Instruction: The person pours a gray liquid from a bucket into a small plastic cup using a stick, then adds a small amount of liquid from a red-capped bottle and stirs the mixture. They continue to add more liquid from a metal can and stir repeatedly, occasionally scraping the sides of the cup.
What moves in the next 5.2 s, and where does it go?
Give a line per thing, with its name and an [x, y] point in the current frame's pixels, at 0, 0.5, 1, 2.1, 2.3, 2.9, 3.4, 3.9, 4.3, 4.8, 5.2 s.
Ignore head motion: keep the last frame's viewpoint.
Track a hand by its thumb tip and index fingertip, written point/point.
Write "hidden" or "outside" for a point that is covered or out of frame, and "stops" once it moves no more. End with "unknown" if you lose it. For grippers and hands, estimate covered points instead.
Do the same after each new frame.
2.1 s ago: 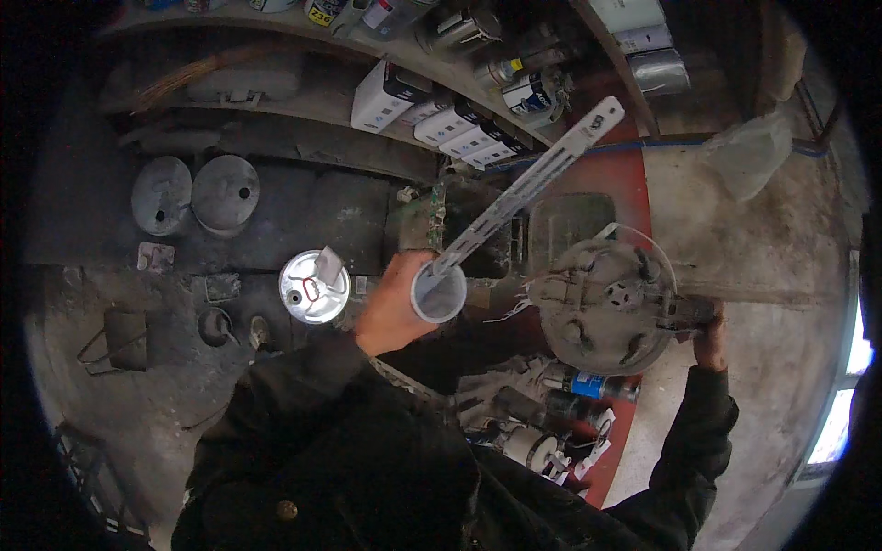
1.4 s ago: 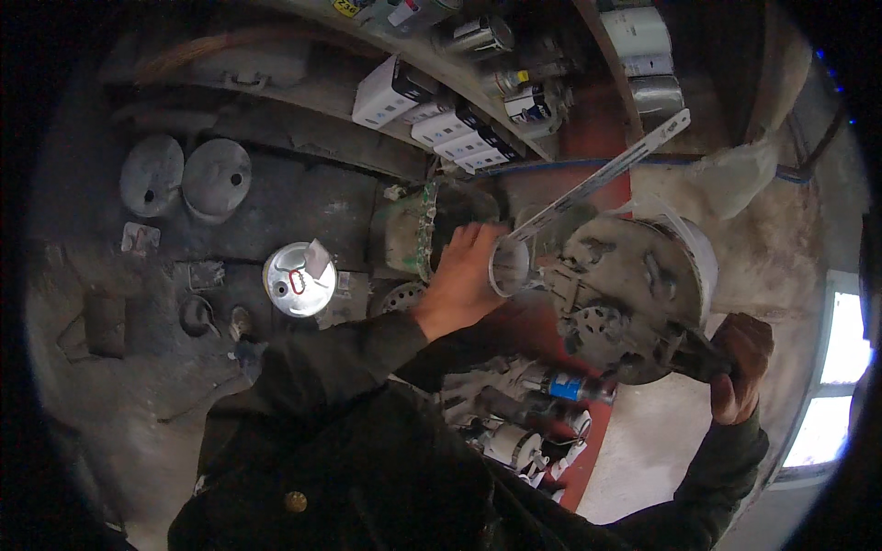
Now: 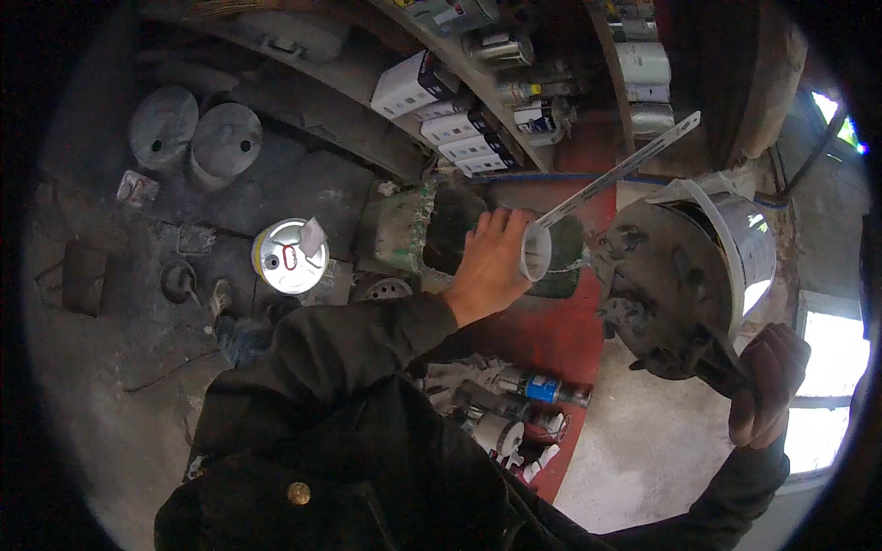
small clear plastic cup: [532, 252] [528, 246] [528, 245] [524, 250] [523, 251] [518, 252] [513, 258] [510, 261] [505, 258] [494, 256] [490, 253]
long slotted mixing stick: [619, 171] [615, 164] [615, 162] [607, 166] [606, 167] [598, 169] [588, 178] [576, 180] [565, 176] [553, 171] [553, 169]
white paint can with pouring lid: [682, 282] [682, 278] [684, 275] [673, 272] [672, 272] [660, 266] [643, 269] [638, 273] [620, 276] [597, 287] [589, 289]
right hand: [741, 384]/[751, 373] [742, 381]/[754, 371] [745, 381]/[755, 368] [735, 366]/[749, 355] [734, 366]/[747, 355] [724, 362]/[737, 342] [709, 355]/[719, 335] [699, 355]/[711, 336] [687, 354]/[700, 332] [659, 360]/[678, 328] [666, 356]/[672, 330]

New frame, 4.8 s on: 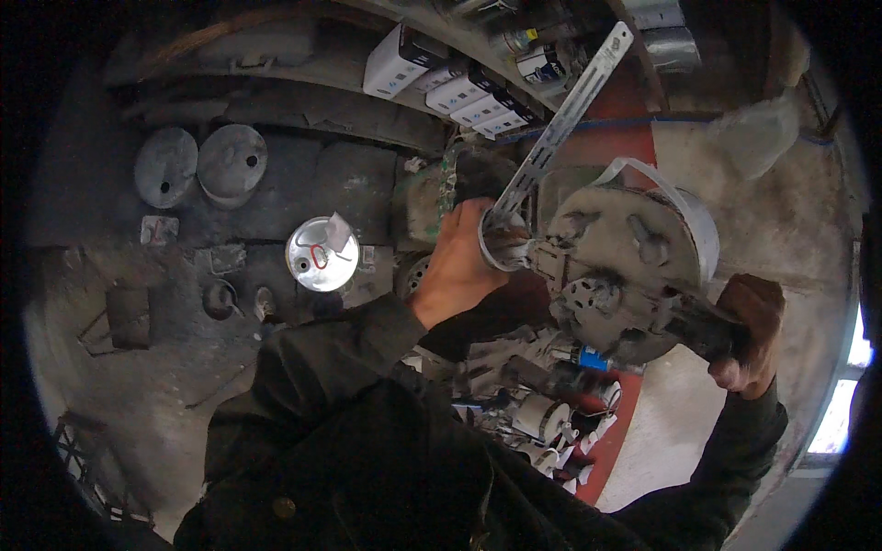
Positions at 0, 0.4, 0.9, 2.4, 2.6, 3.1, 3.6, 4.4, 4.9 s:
small clear plastic cup: [503, 240] [499, 237] [484, 230] [434, 216] [418, 211] [286, 268] [254, 287] [310, 255] [323, 248]
long slotted mixing stick: [558, 129] [560, 126] [535, 120] [466, 98] [445, 79] [245, 110] [204, 160] [332, 158] [346, 159]
white paint can with pouring lid: [624, 271] [617, 273] [612, 286] [493, 263] [489, 244] [346, 270] [323, 259] [328, 220] [328, 220]
brown scrap of dried paint: [507, 237] [507, 237] [507, 237] [507, 237] [507, 237] [507, 237] [507, 237] [316, 221] [333, 225]
left hand: [503, 268]/[491, 204] [502, 267]/[491, 204] [490, 259]/[474, 200] [438, 244]/[435, 183] [425, 245]/[419, 177] [305, 288]/[279, 229] [281, 301]/[242, 261] [327, 267]/[299, 233] [334, 262]/[310, 222]
right hand: [697, 369]/[726, 319] [706, 364]/[720, 318] [724, 317]/[706, 293] [520, 254]/[527, 254] [507, 242]/[515, 238] [335, 270]/[347, 249] [310, 262]/[325, 239] [335, 240]/[343, 236] [350, 237]/[358, 231]

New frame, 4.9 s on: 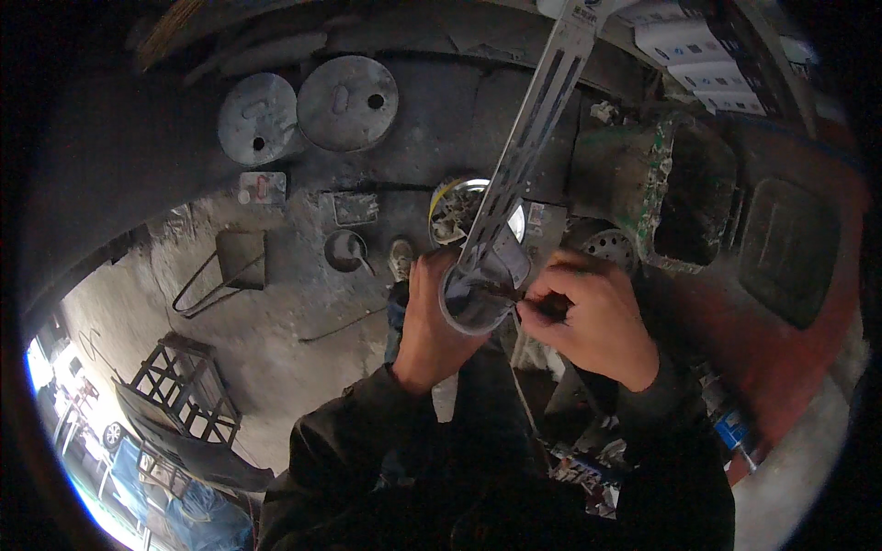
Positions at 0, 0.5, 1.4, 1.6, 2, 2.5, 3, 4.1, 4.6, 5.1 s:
small clear plastic cup: [475, 295] [467, 271] [400, 305] [414, 315] [570, 380] [764, 429] hidden hidden hidden hidden
long slotted mixing stick: [528, 135] [478, 114] [369, 145] [380, 108] [805, 74] hidden hidden hidden hidden hidden
white paint can with pouring lid: [480, 230] [480, 230] [475, 255] [514, 308] hidden hidden hidden hidden hidden hidden
brown scrap of dried paint: [498, 291] [701, 231] hidden hidden hidden hidden hidden hidden hidden hidden
left hand: [491, 312]/[457, 251] [493, 296]/[453, 233] [439, 323]/[376, 264] [447, 339]/[381, 276] [584, 387]/[541, 337] [737, 430]/[802, 399] unknown
right hand: [524, 309]/[540, 300] [702, 260]/[698, 267] [486, 230]/[486, 240] [555, 269]/[564, 288] unknown

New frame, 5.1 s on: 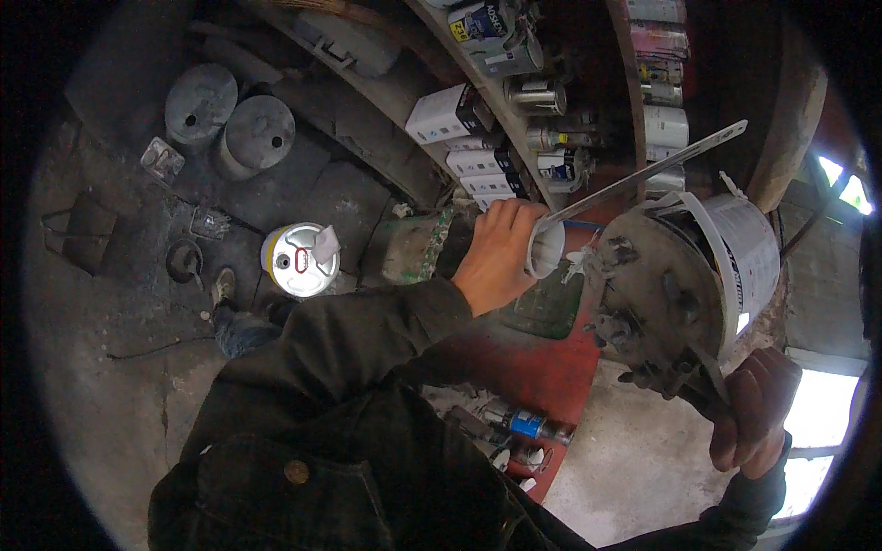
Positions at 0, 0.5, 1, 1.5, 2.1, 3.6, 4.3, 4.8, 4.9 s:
small clear plastic cup: [543, 247] [543, 251] [541, 255] [541, 258] [540, 259] [539, 258] [541, 265] [540, 274] [543, 279]
long slotted mixing stick: [646, 172] [646, 176] [646, 181] [645, 185] [644, 187] [639, 188] [639, 196] [641, 207] [644, 213]
white paint can with pouring lid: [685, 288] [684, 294] [681, 299] [680, 303] [680, 305] [673, 293] [671, 297] [671, 304] [672, 311]
left hand: [538, 263]/[543, 210] [535, 267]/[544, 213] [534, 271]/[543, 219] [536, 278]/[541, 222] [534, 278]/[542, 223] [529, 274]/[541, 222] [530, 280]/[541, 230] [534, 289]/[540, 242] [534, 294]/[541, 247]
right hand: [721, 411]/[735, 402] [718, 416]/[734, 407] [714, 419]/[731, 411] [711, 425]/[727, 416] [712, 427]/[729, 418] [715, 402]/[728, 394] [711, 405]/[724, 397] [706, 416]/[720, 405] [704, 421]/[720, 410]

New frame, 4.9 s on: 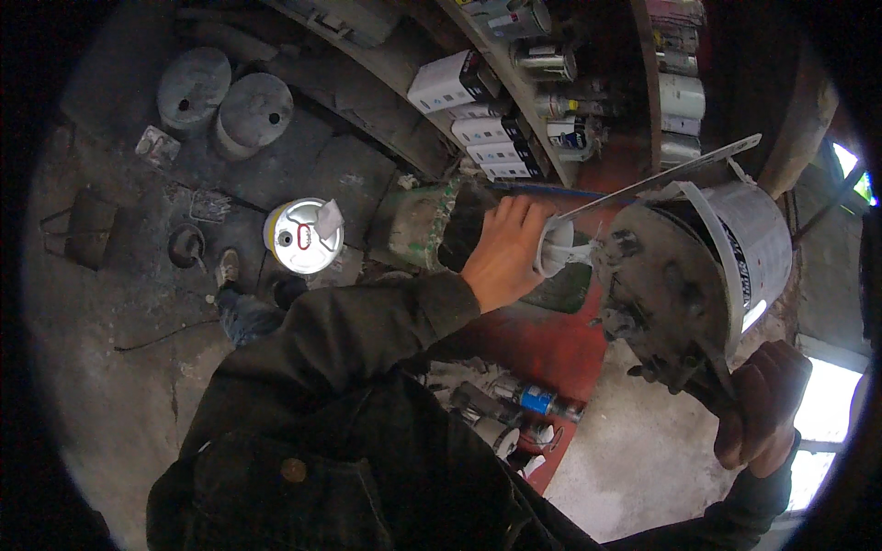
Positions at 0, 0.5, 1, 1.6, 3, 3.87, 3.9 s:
small clear plastic cup: [553, 245] [555, 237] [553, 232] [553, 232] [550, 235] [510, 225] [508, 230]
long slotted mixing stick: [660, 175] [662, 164] [662, 157] [659, 159] [655, 162] [597, 139] [597, 145]
white paint can with pouring lid: [695, 282] [698, 272] [699, 264] [697, 258] [693, 262] [689, 235] [688, 240]
left hand: [543, 261]/[549, 210] [548, 253]/[550, 205] [546, 247]/[552, 196] [548, 246]/[552, 197] [541, 254]/[545, 193] [509, 249]/[516, 191] [510, 258]/[518, 201]
right hand: [727, 406]/[743, 395] [733, 400]/[750, 392] [741, 397]/[757, 391] [742, 384]/[757, 378] [738, 384]/[754, 376] [724, 374]/[740, 367] [716, 384]/[736, 375]

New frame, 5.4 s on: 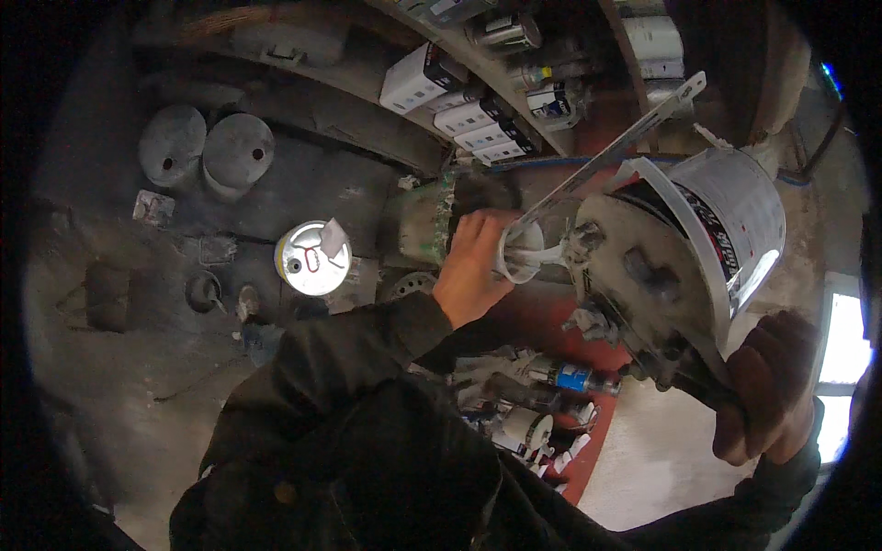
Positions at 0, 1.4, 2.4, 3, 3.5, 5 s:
small clear plastic cup: [518, 252] [515, 255] [518, 245] [520, 252] [496, 239] [465, 251]
long slotted mixing stick: [606, 154] [606, 156] [608, 141] [613, 150] [580, 137] [545, 136]
white paint can with pouring lid: [673, 262] [674, 263] [668, 255] [673, 263] [680, 253] [646, 243]
left hand: [505, 274]/[511, 215] [502, 279]/[510, 219] [502, 270]/[508, 208] [505, 276]/[512, 214] [486, 268]/[490, 210] [467, 277]/[461, 217]
right hand: [730, 399]/[747, 387] [733, 406]/[750, 385] [733, 396]/[749, 371] [731, 405]/[753, 379] [740, 397]/[761, 372] [701, 403]/[719, 380]

